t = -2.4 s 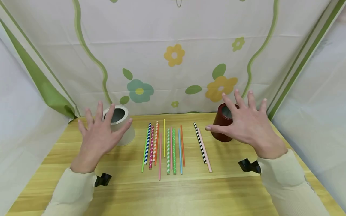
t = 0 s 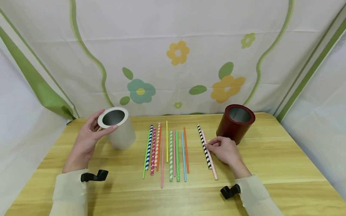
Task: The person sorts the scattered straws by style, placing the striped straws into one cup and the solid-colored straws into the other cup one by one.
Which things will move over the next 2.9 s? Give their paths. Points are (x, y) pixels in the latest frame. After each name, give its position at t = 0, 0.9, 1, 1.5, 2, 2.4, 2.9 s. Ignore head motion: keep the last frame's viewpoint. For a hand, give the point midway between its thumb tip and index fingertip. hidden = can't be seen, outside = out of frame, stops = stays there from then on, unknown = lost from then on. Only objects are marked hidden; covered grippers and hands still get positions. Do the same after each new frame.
pale pink paper straw: (210, 154) (212, 154) (211, 154) (212, 153) (211, 145) (200, 133) (173, 104)
right hand: (208, 147) (209, 148) (210, 148) (211, 145) (211, 135) (204, 123) (179, 97)

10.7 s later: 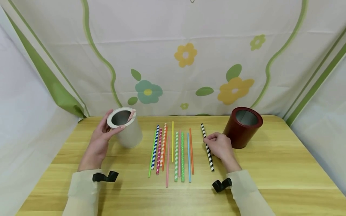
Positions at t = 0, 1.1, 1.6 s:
black and white striped straw: (208, 148) (196, 126) (180, 107)
right hand: (207, 141) (197, 120) (183, 102)

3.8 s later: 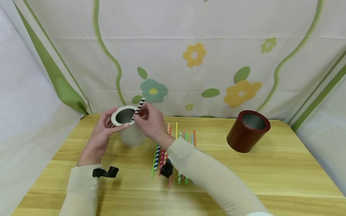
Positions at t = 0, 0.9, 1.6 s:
right hand: (135, 114) (140, 115) (174, 123)

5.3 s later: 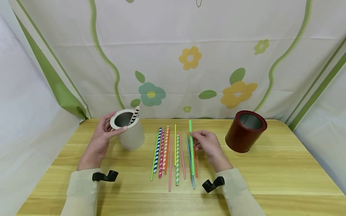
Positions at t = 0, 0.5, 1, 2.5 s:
green polka-dot straw: (192, 148) (195, 140) (197, 132) (180, 108)
right hand: (191, 135) (199, 129) (206, 123) (189, 102)

